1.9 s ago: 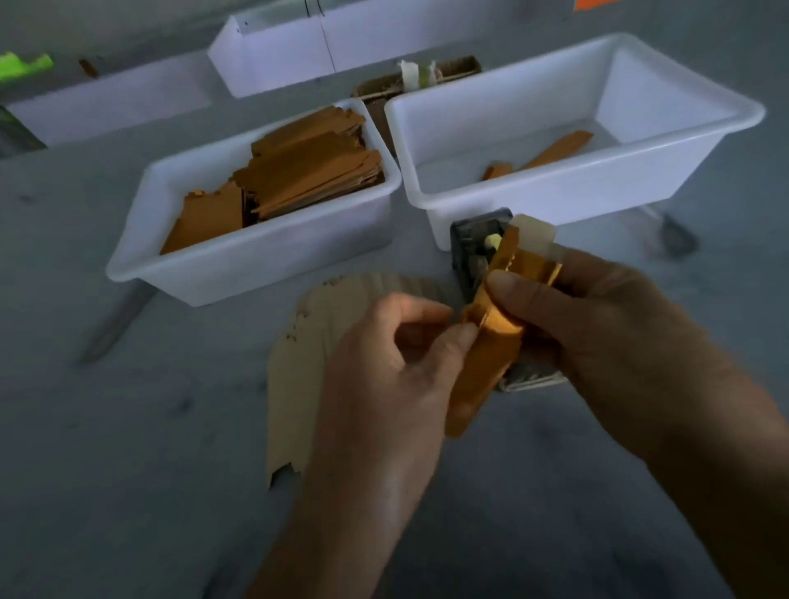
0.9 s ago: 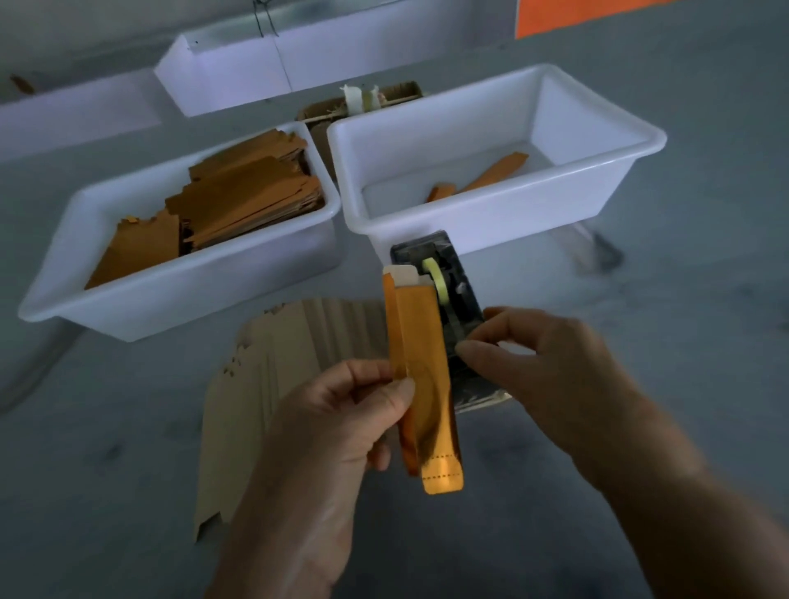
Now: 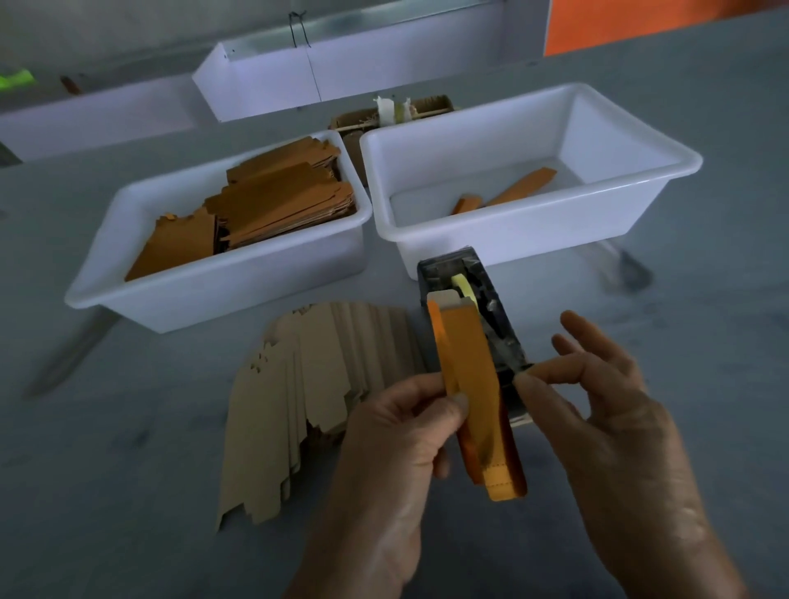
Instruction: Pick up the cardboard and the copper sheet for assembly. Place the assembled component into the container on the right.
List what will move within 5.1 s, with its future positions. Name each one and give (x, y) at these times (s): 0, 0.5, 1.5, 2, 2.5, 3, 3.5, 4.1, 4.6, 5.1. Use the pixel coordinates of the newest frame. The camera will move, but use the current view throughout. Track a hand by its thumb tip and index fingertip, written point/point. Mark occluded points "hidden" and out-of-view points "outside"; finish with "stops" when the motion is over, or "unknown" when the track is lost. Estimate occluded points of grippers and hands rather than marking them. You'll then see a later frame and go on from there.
copper foil cardboard box blank: (475, 395) (486, 381) (488, 408) (477, 411) (479, 410) (466, 404) (447, 397) (469, 160) (449, 190) (449, 190)
copper foil cardboard box blank: (253, 438) (253, 438) (253, 438) (253, 438) (253, 438) (253, 438) (253, 438) (250, 403) (296, 382) (373, 400)
left hand: (465, 394)/(485, 380) (487, 390)/(483, 369) (493, 391)/(512, 389) (485, 390)/(504, 396) (475, 378)/(502, 403) (466, 381)/(483, 408) (436, 376)/(468, 384) (291, 441)/(233, 403) (338, 401)/(337, 418) (389, 421)/(381, 372)
right hand: (516, 390)/(521, 394) (497, 395)/(515, 406) (518, 421)/(491, 408) (494, 416)/(479, 297) (458, 402)/(468, 323) (444, 375)/(460, 331) (450, 406)/(435, 352) (467, 142)/(475, 155) (308, 389)/(305, 390) (417, 401)/(397, 416)

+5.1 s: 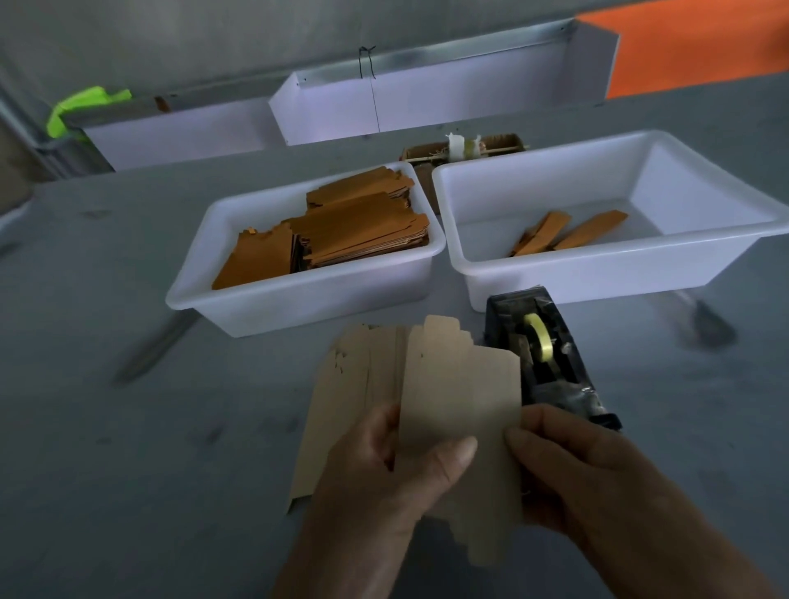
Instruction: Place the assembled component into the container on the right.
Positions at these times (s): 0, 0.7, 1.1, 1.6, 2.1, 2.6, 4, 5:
copper foil cardboard box blank: (459, 432) (452, 445) (452, 438) (476, 487) (490, 490) (498, 462) (512, 491) (581, 459)
left hand: (475, 456)/(459, 404) (467, 427)/(461, 410) (484, 420)/(483, 455) (478, 453)/(501, 444) (482, 452)/(468, 449) (491, 539)/(458, 454) (498, 464)/(497, 474) (555, 443)/(569, 448)
right hand: (495, 438)/(477, 450) (472, 469)/(462, 440) (484, 448)/(466, 409) (487, 474)/(465, 446) (488, 462)/(468, 452) (482, 465)/(460, 452) (603, 386)/(599, 395) (590, 428)/(589, 442)

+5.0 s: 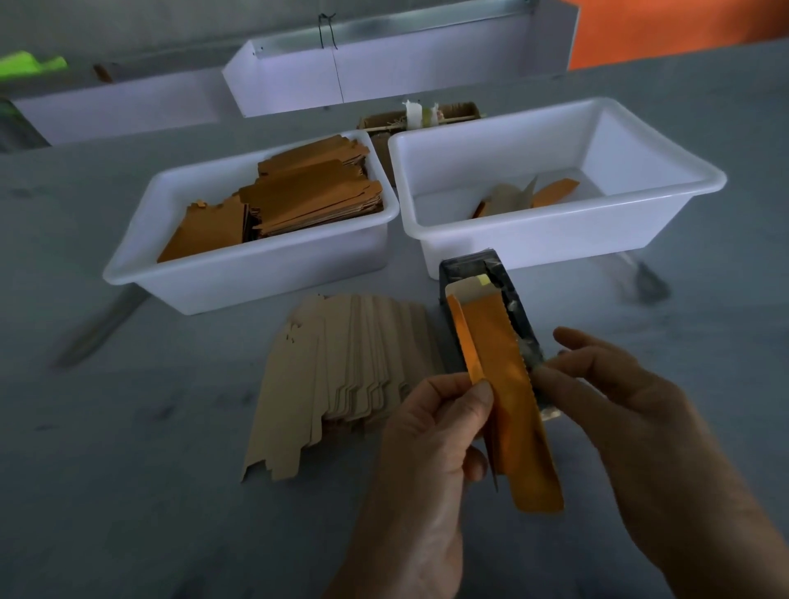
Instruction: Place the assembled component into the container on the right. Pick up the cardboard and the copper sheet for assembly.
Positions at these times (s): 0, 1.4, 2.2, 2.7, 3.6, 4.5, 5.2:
copper foil cardboard box blank: (503, 393) (494, 419) (488, 425) (492, 417) (384, 337) (505, 168) (473, 177)
copper foil cardboard box blank: (279, 398) (279, 398) (279, 398) (279, 398) (279, 398) (187, 401) (227, 393)
left hand: (492, 388)/(506, 394) (486, 390)/(491, 399) (493, 404)/(505, 411) (486, 395)/(507, 422) (371, 339)/(386, 319) (308, 394)/(287, 373) (246, 448)/(235, 426)
right hand: (528, 375)/(527, 389) (500, 424)/(486, 408) (487, 429)/(492, 344) (476, 423)/(491, 346) (441, 252)/(437, 254) (526, 128)/(527, 132) (415, 272)/(402, 244)

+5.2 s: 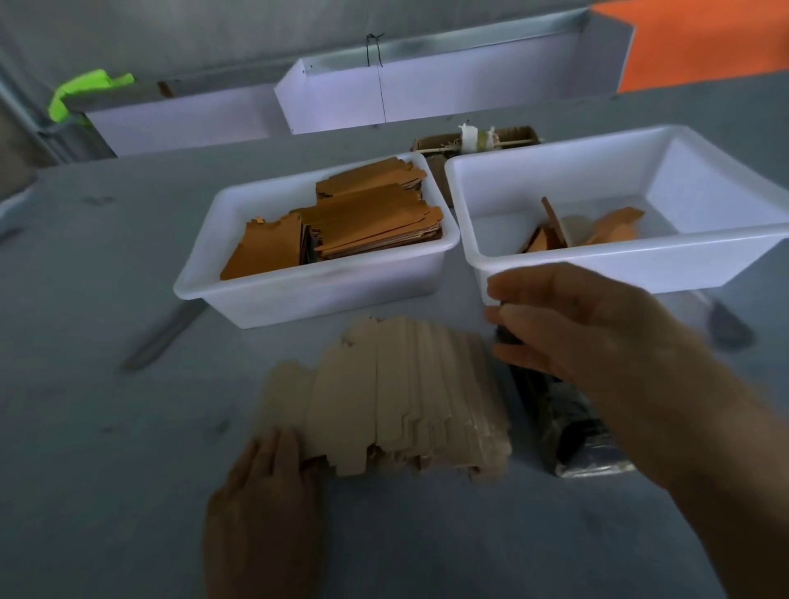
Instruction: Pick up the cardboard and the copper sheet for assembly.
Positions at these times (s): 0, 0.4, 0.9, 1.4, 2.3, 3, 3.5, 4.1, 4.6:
copper foil cardboard box blank: (284, 414) (282, 365) (453, 389) (457, 437) (527, 492) (534, 492) (528, 457) (518, 506) (534, 501)
left hand: (299, 471)/(287, 446) (262, 400)/(265, 380) (456, 420)/(424, 376) (482, 449)/(467, 402) (543, 456)/(549, 456) (526, 477)/(507, 437) (505, 460)/(479, 440) (522, 516)/(496, 503) (509, 475)/(516, 483)
right hand: (495, 313)/(478, 282) (404, 435)/(368, 373) (481, 442)/(450, 427) (490, 472)/(466, 457) (539, 489)/(502, 425) (522, 475)/(484, 425) (489, 444)/(482, 437) (517, 460)/(478, 456) (642, 405)/(634, 406)

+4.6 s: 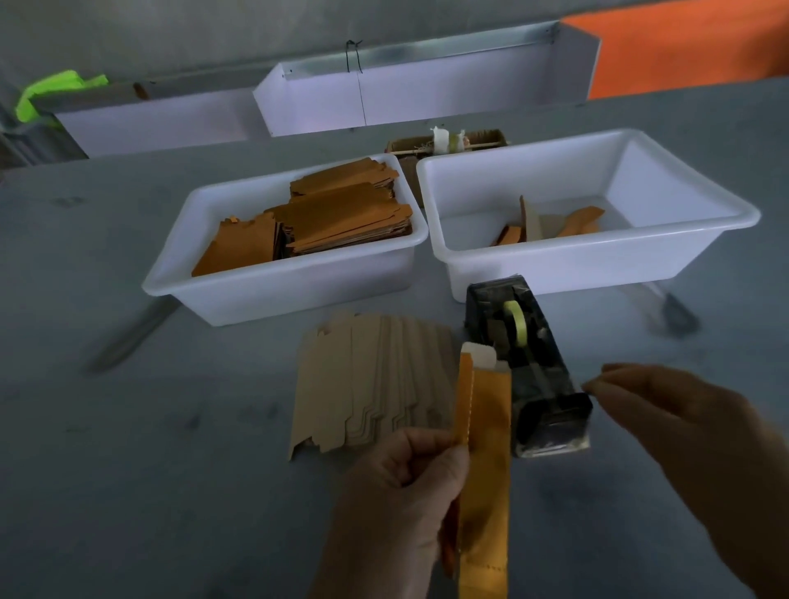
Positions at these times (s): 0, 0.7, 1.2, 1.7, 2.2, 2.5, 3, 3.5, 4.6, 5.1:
copper foil cardboard box blank: (482, 469) (537, 425) (542, 422) (534, 408) (546, 402) (548, 404) (532, 422) (523, 423) (525, 414) (513, 235)
left hand: (466, 452)/(472, 459) (523, 421)/(538, 424) (524, 422)/(539, 425) (509, 404)/(522, 411) (517, 388)/(526, 395) (524, 384)/(529, 395) (517, 391)/(522, 394) (513, 400)/(523, 393) (519, 383)/(525, 392) (378, 414)/(319, 354)
right hand: (589, 384)/(580, 384) (541, 395)/(538, 402) (558, 400)/(553, 417) (553, 428)/(560, 443) (565, 429)/(572, 440) (599, 436)/(564, 407) (548, 413)/(522, 354) (506, 399)/(534, 360) (511, 427)/(495, 381) (516, 226)/(516, 221)

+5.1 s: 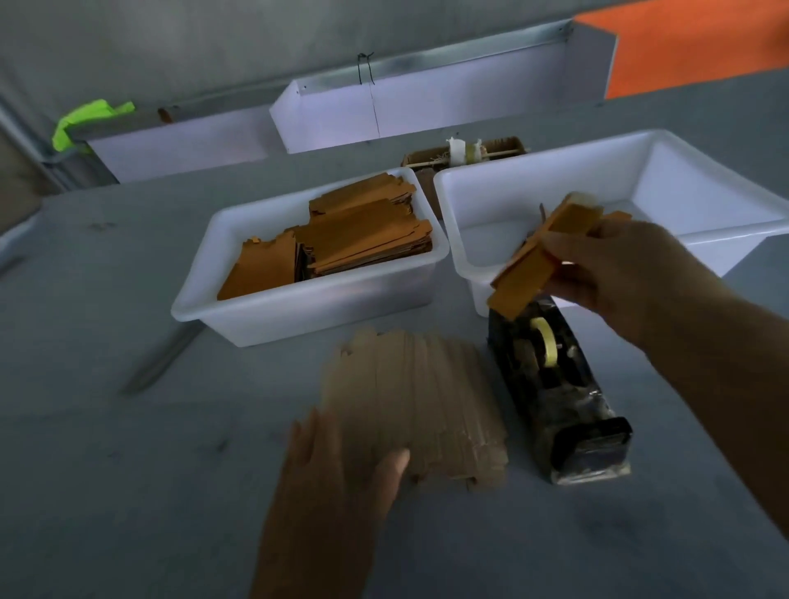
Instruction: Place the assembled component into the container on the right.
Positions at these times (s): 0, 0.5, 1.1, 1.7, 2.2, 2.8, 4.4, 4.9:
copper foil cardboard box blank: (542, 257) (516, 246) stops
copper foil cardboard box blank: (351, 401) (353, 403) (359, 400) (370, 389) (478, 399) (469, 449) (515, 486) (530, 457)
left hand: (406, 440)/(344, 378) (376, 433)/(364, 436) (371, 458)/(357, 437) (366, 436)/(363, 447) (458, 450)/(388, 352) (498, 453)/(476, 407) (504, 462)/(496, 465) (454, 431)/(466, 444)
right hand: (543, 242)/(541, 236) (507, 225)/(527, 195) (418, 350)/(419, 315) (424, 360)/(424, 327) (504, 420)/(463, 405) (489, 470)/(487, 452) (518, 479)/(490, 417) (524, 457)/(488, 454)

